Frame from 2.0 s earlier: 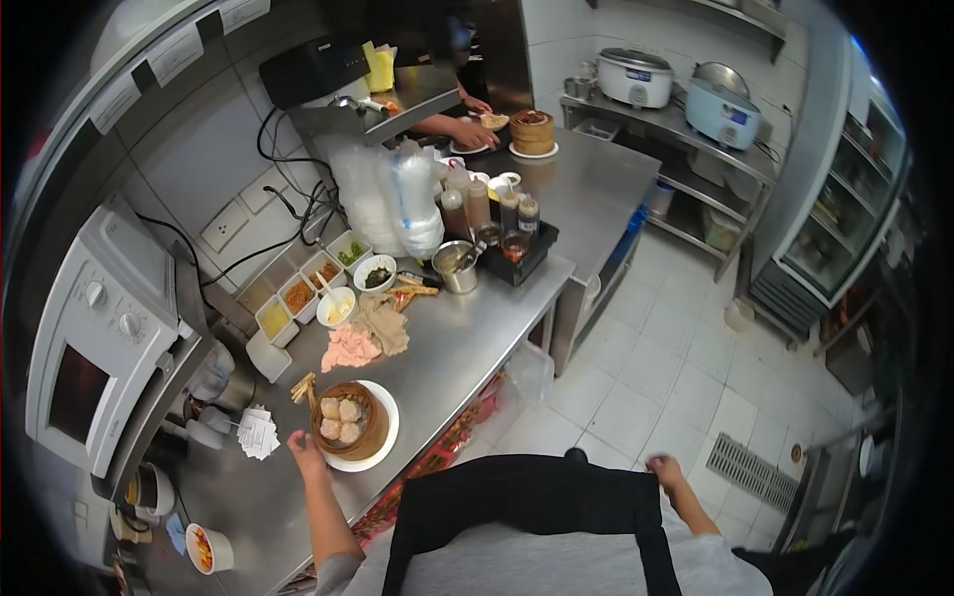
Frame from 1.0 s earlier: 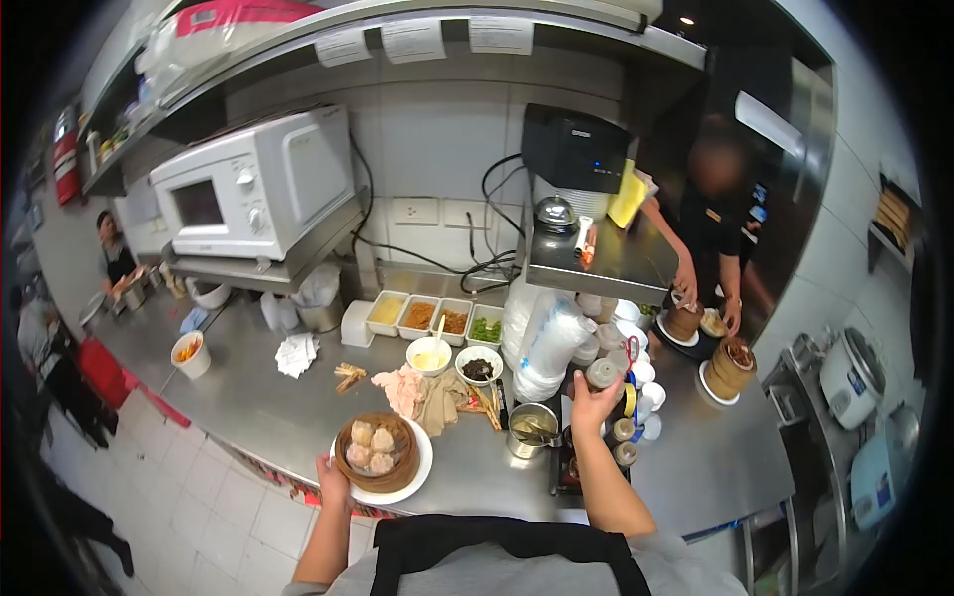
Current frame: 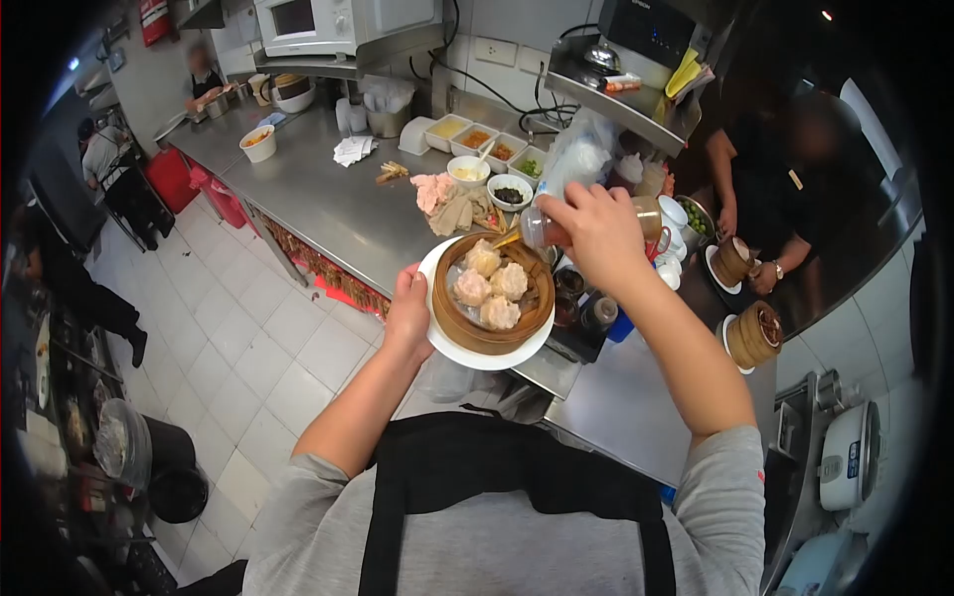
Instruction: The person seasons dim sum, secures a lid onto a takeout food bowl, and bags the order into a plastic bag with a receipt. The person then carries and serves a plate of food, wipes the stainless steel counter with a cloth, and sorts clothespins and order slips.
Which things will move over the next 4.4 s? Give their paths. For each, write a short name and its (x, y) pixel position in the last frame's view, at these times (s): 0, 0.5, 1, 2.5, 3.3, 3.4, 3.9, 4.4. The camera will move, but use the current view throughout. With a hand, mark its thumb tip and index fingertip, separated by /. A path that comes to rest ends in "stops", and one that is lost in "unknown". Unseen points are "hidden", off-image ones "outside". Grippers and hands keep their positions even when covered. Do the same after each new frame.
bamboo steamer of dumplings on white plate: (490, 297) (459, 263) (464, 210) (710, 442) (714, 418) (714, 419) (722, 384) (722, 384)
squeeze bottle of brown sauce: (589, 225) (573, 199) (605, 198) (585, 247) stops
left hand: (417, 270)/(431, 264) (393, 239)/(404, 234) (398, 182)/(414, 177) (571, 347)/(574, 356) (422, 431)/(414, 423) (433, 423)/(427, 415) (404, 423)/(396, 417) (444, 198)/(442, 181)
right hand: (564, 229)/(549, 209) (545, 206)/(533, 186) (587, 193)/(616, 174) (706, 471)/(709, 465) (706, 450)/(709, 452) (705, 449)/(710, 452) (707, 411)/(704, 408) (650, 295)/(646, 297)

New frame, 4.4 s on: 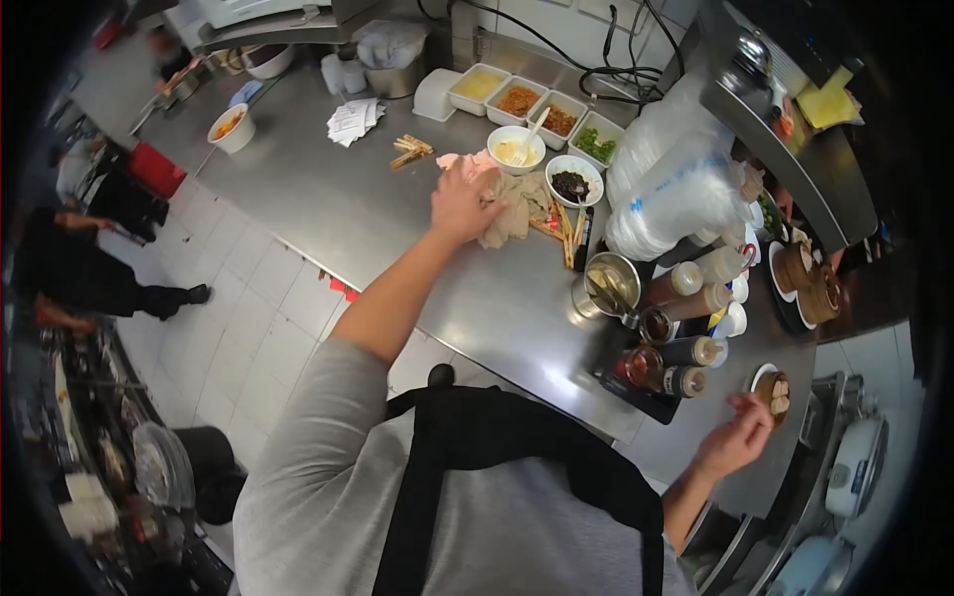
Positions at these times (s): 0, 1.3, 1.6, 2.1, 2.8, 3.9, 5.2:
pink cloth: (468, 167) (547, 196) hidden hidden hidden hidden hidden
beige cloth: (514, 207) (514, 207) (514, 213) (545, 417) (528, 498) (535, 413) (530, 429)
bunch of wooden clothespins: (410, 150) (407, 145) (410, 150) (455, 221) (516, 302) stops
red sachet: hidden hidden hidden (519, 190) (534, 192) (584, 361) (584, 361)
left hand: (493, 203)/(487, 177) (394, 143)/(398, 132) (404, 154)/(410, 140) (442, 228)/(455, 212) (542, 256)/(562, 229) (533, 234)/(541, 227) (510, 253)/(524, 233)
right hand: (752, 405)/(747, 402) (525, 194)/(536, 182) (509, 219)/(528, 212) (553, 505)/(584, 473) (528, 528)/(536, 526) (528, 427)/(544, 408) (518, 439)/(537, 422)

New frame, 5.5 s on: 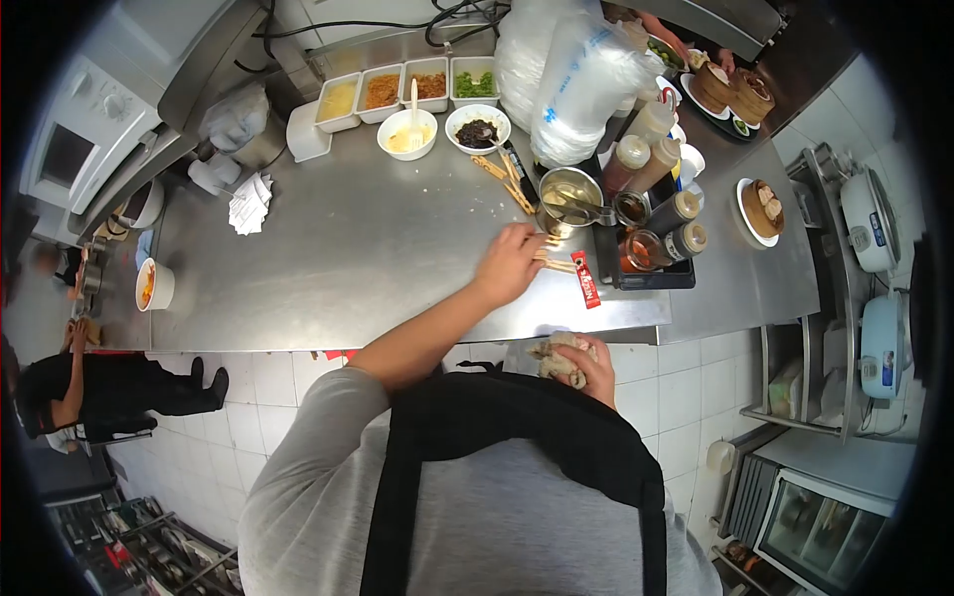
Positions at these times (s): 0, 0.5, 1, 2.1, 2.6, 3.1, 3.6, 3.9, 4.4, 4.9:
white paper bowl of orange food: (153, 285) (153, 285) (153, 285) (153, 285) (153, 285) (149, 287) (181, 293) (258, 264) (320, 249) (317, 260)
beige cloth: (562, 361) (451, 194) (418, 241) (310, 223) (419, 196) (238, 390) (407, 207) (456, 178) (365, 207) (420, 237)
left hand: (545, 265)/(549, 240) (334, 196)/(332, 184) (229, 254)/(225, 245) (159, 337)/(155, 330) (163, 357)/(161, 362) (149, 295)/(157, 299) (163, 312)/(165, 313) (226, 274)/(228, 275) (287, 224)/(288, 216) (276, 261)/(270, 260)
right hand: (555, 377)/(559, 349) (445, 191)/(442, 165) (407, 222)/(404, 207) (285, 230)/(285, 235) (430, 201)/(429, 185) (231, 377)/(224, 376) (399, 226)/(402, 210) (447, 153)/(450, 146) (321, 203)/(315, 198) (390, 214)/(381, 211)

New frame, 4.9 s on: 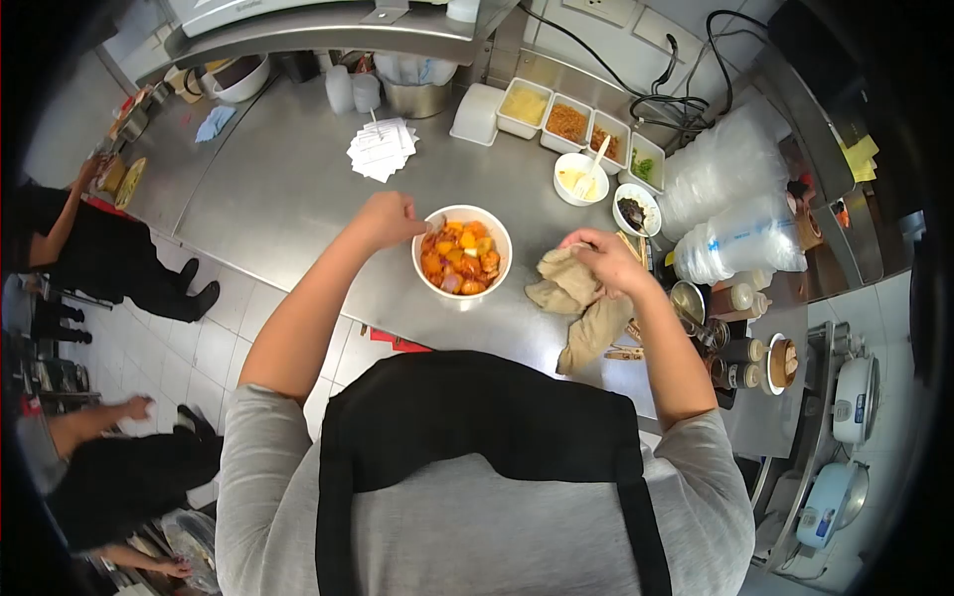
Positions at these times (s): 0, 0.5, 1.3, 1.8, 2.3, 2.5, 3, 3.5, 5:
white paper bowl of orange food: (462, 253) (486, 203) (522, 151) (518, 154) (444, 237) (437, 255) (441, 253) (455, 242) (455, 242)
beige cloth: (563, 282) (570, 272) (570, 272) (570, 272) (566, 276) (533, 248) (471, 230) (532, 270) (534, 267)
left hand: (416, 229)/(408, 225) (454, 181)/(445, 181) (498, 160)/(492, 165) (489, 157)/(486, 162) (408, 208)/(401, 210) (414, 216)/(409, 216) (417, 213)/(417, 207) (404, 258)/(404, 256) (193, 72)/(214, 22)
right hand: (577, 258)/(566, 249) (581, 131)/(583, 130) (588, 134)/(588, 140) (589, 116)/(588, 119) (561, 241)/(564, 236) (514, 205)/(513, 197) (474, 230)/(467, 229) (550, 294)/(553, 266) unknown

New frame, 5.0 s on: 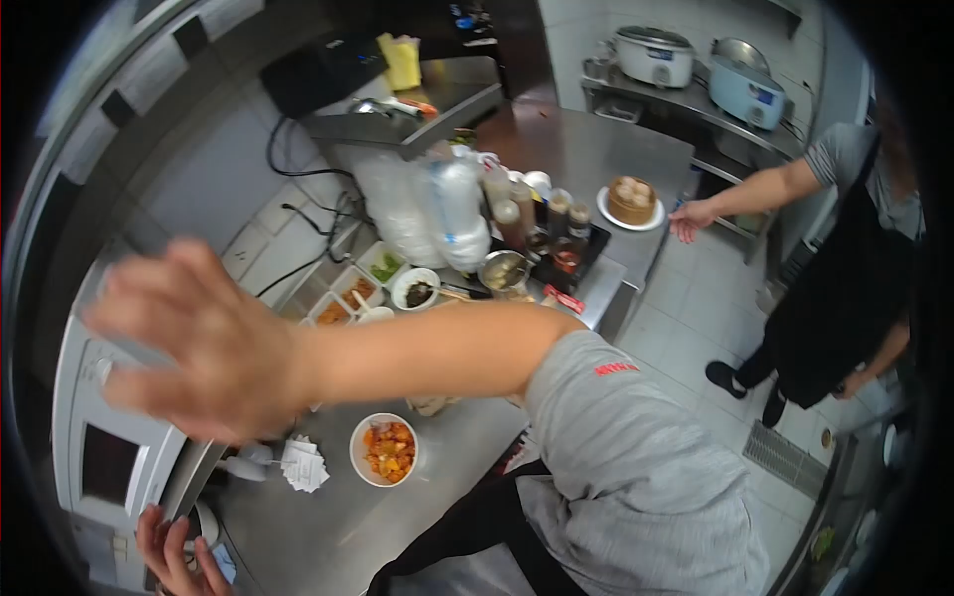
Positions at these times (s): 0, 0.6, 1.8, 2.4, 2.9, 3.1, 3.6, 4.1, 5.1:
squeeze bottle of brown sauce: (508, 223) (508, 223) (654, 159) (660, 154) (627, 136) (566, 114) (502, 214) stops
beige cloth: (495, 365) (495, 365) (495, 365) (495, 365) (495, 365) (495, 365) (489, 350) (422, 364) (422, 364)
left hand: (194, 540)/(176, 520) (276, 425)/(262, 411) (506, 312)/(490, 303) (618, 279)/(606, 275) (628, 293)/(618, 286) (624, 318)/(617, 316) (534, 365)/(528, 352) (510, 342)/(508, 334) (517, 344)/(514, 332)
right hand: (164, 405)/(134, 395) (538, 172)/(528, 156) (645, 165)/(633, 161) (654, 162)/(646, 162) (623, 134)/(606, 120) (571, 113)/(551, 93) (502, 218)/(481, 196) (562, 298)/(554, 300) (537, 316)/(522, 310)

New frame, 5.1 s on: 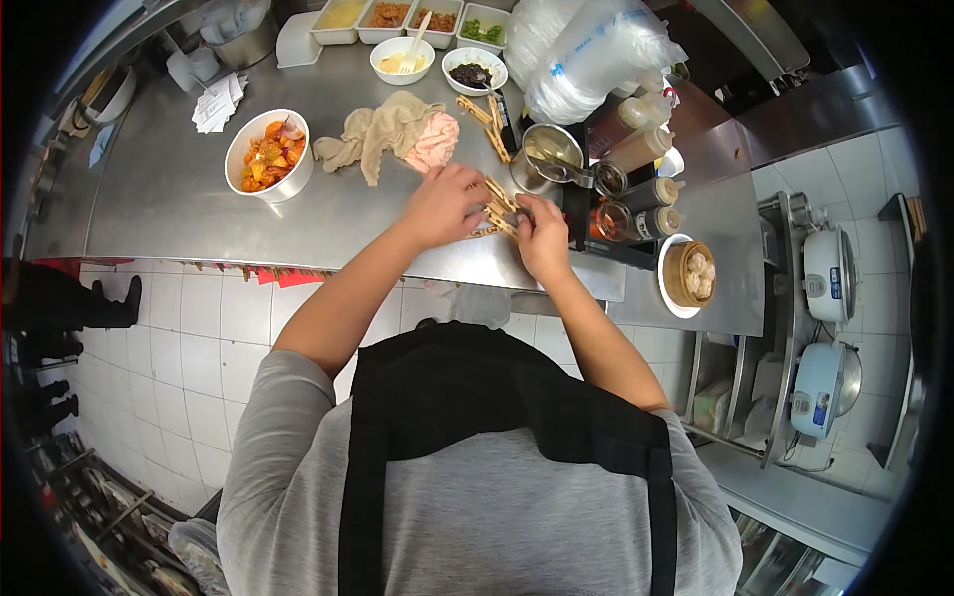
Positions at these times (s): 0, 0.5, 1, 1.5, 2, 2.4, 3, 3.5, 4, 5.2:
bamboo steamer of dumplings on white plate: (689, 276) (689, 276) (689, 276) (689, 276) (689, 276) (689, 276) (694, 254) (712, 173) (716, 149) (716, 149)
wooden clothespin: hidden hidden (494, 156) (495, 145) (497, 131) (688, 250) (698, 261) (713, 169) (725, 142) hidden
left hand: (474, 213)/(487, 201) (468, 184)/(482, 171) (471, 146)/(481, 146) (471, 120)/(481, 112) (542, 141)/(543, 101) (703, 293)/(699, 266) (675, 283)/(672, 286) (714, 201)/(712, 206) (738, 260)/(738, 256) (514, 357)/(512, 317)
right hand: (521, 220)/(520, 199) (519, 204)/(519, 197) (520, 235)/(521, 211) (550, 223)/(551, 204) (600, 246)/(600, 229) (752, 280)/(753, 268) (739, 272)/(735, 270) (739, 170)/(743, 166) (740, 190)/(742, 185) unknown

